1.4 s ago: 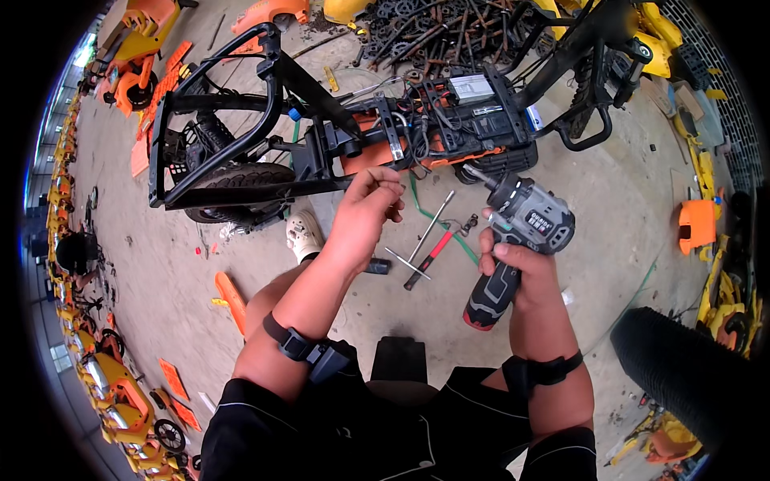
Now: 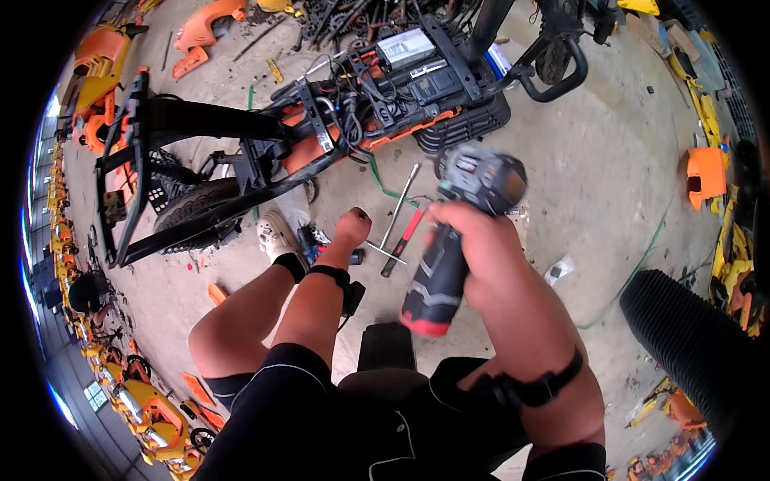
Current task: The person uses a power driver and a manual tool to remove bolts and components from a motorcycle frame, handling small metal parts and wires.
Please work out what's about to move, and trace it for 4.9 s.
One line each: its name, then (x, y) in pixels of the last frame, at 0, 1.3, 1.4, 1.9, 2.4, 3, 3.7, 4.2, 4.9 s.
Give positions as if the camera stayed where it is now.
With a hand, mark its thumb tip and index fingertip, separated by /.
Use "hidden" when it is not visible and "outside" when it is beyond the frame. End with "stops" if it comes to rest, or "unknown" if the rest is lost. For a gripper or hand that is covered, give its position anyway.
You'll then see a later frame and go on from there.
grey cordless impact driver: (463, 216) (480, 222) (468, 205) (376, 268) (395, 272) (388, 253) (383, 231) (376, 195) (377, 163)
small black socket: (361, 216) (342, 223) stops
left hand: (366, 218)/(364, 215) (337, 206)/(333, 196) (295, 233)/(296, 222) (268, 267)/(280, 254) (292, 257)/(300, 240) (293, 234)/(304, 221) (297, 219)/(304, 204) (290, 182)/(299, 169) (312, 146)/(326, 143)
right hand: (437, 206)/(436, 206) (451, 219)/(448, 213) (439, 186)/(435, 183) (361, 296)/(341, 278) (383, 307)/(361, 273) (376, 283)/(358, 263) (369, 260)/(351, 235) (359, 222)/(343, 193) (361, 187)/(355, 174)

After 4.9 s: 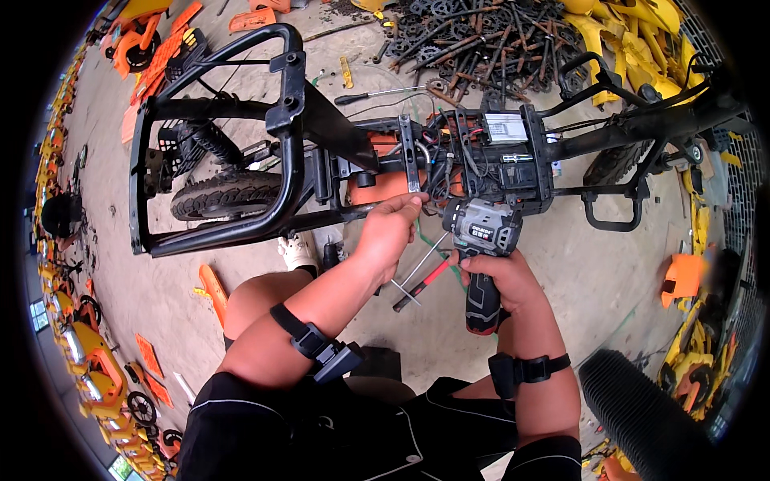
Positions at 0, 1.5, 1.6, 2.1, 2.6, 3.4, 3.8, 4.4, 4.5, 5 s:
grey cordless impact driver: (485, 247) (449, 230) (449, 228) (454, 219) (464, 255) (463, 262) (469, 266) (451, 251) (451, 251) (441, 249)
left hand: (420, 200)/(428, 200) (411, 203)/(423, 203) (411, 203)/(422, 203) (429, 231)/(431, 226) (448, 266)/(451, 266) (446, 276)/(454, 278) (448, 276)/(455, 277) (462, 305)/(444, 274) (465, 307)/(448, 277) (455, 293)/(439, 276)
right hand: (468, 263)/(458, 245) (436, 244)/(445, 225) (436, 243)/(444, 226) (436, 232)/(441, 228) (434, 224)/(437, 227) (437, 228)/(442, 230) (443, 227)/(449, 228) (431, 226)/(434, 229) (430, 224)/(433, 225) (428, 219)/(428, 216)

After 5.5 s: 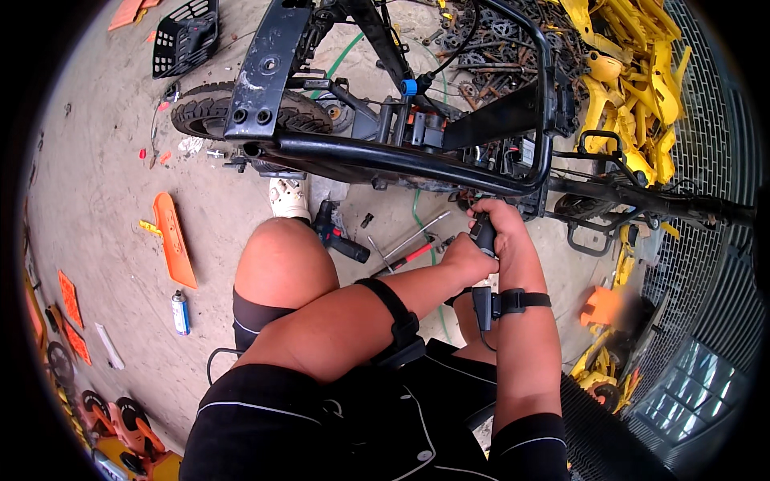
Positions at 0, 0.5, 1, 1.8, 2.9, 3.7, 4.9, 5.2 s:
grey cordless impact driver: (482, 230) (483, 229) (481, 228) (498, 239) (532, 273) (531, 281) (538, 262) (548, 257)
left hand: (493, 266)/(478, 256) (497, 267)/(477, 254) (492, 264)/(477, 255) (508, 271)/(484, 263) (483, 225)/(480, 222) (483, 239)/(486, 233) (496, 217)/(495, 217) (512, 217)/(510, 215)
right hand: (475, 205)/(472, 204) (476, 204)/(472, 202) (475, 204)/(473, 203) (489, 214)/(484, 211) (526, 283)/(515, 265) (526, 293)/(512, 272) (533, 266)/(523, 255) (540, 260)/(533, 249)

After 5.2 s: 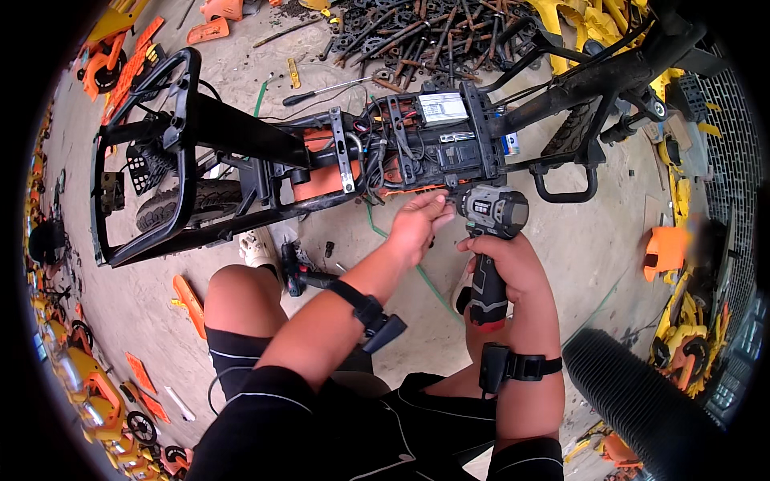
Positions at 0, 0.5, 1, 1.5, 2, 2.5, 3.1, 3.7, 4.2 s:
grey cordless impact driver: (491, 234) (496, 221) (494, 213) (492, 204) (494, 201) (500, 202) (500, 204) (500, 278) hidden
left hand: (440, 197)/(445, 193) (455, 192)/(460, 196) (456, 187)/(459, 191) (461, 194)/(462, 188) (459, 195)/(463, 187) (466, 198)/(468, 186) (471, 204)/(471, 186) (473, 209)/(474, 190) (473, 210)/(474, 191)
right hand: (471, 244)/(466, 231) (476, 230)/(475, 226) (474, 219)/(473, 214) (473, 215)/(474, 206) (475, 210)/(477, 207) (484, 205)/(485, 206) (484, 204)/(485, 204) (476, 202)/(476, 205) (480, 206)/(481, 209)

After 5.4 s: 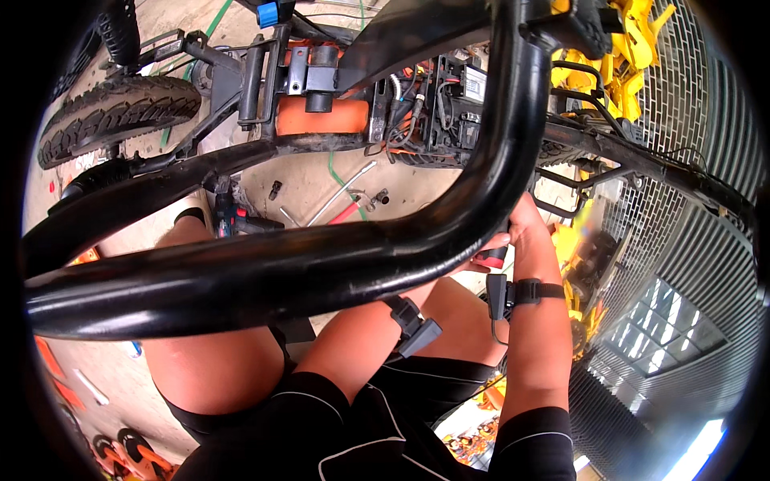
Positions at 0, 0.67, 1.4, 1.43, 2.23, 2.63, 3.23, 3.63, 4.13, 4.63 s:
grey cordless impact driver: (492, 250) (494, 266) (499, 188) (499, 187) (501, 194) (503, 200) (501, 200) hidden hidden hidden
left hand: (503, 232)/(501, 240) (498, 207)/(501, 241) (502, 209)/(512, 236) (503, 209)/(511, 237) (501, 214)/(495, 242) (501, 217)/(500, 244) (488, 197)/(489, 234) (443, 181)/(442, 181) (456, 175)/(453, 159) (454, 179)/(450, 171)

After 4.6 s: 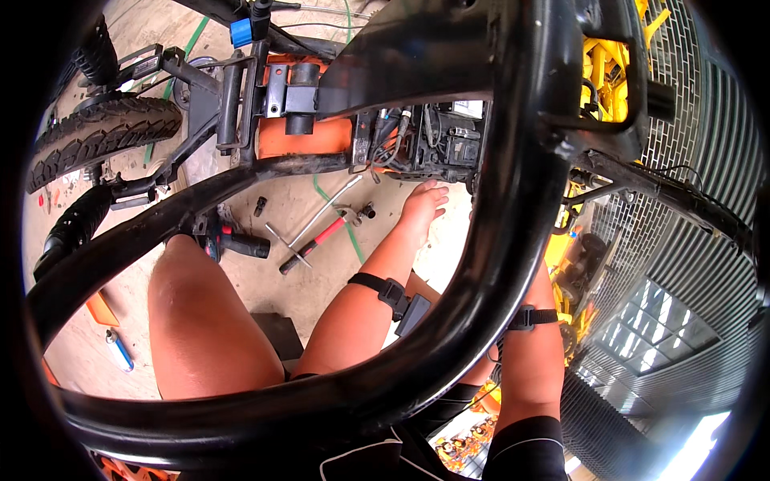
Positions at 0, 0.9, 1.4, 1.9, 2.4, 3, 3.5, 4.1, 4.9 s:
grey cordless impact driver: hidden (489, 220) (486, 229) (498, 269) (504, 258) (522, 279) (513, 272) (509, 269) (461, 327)
left hand: (440, 192)/(436, 182) (454, 192)/(453, 170) (452, 190)/(454, 176) (442, 201)/(441, 192) (448, 223)/(448, 211) unknown
right hand: (476, 207)/(473, 206) (475, 213)/(471, 210) (476, 219)/(470, 213) (499, 253)/(491, 247) (520, 241)/(513, 237) (536, 277)/(529, 255) (531, 264)/(522, 248) (515, 265)/(507, 242) (447, 355)/(441, 310)

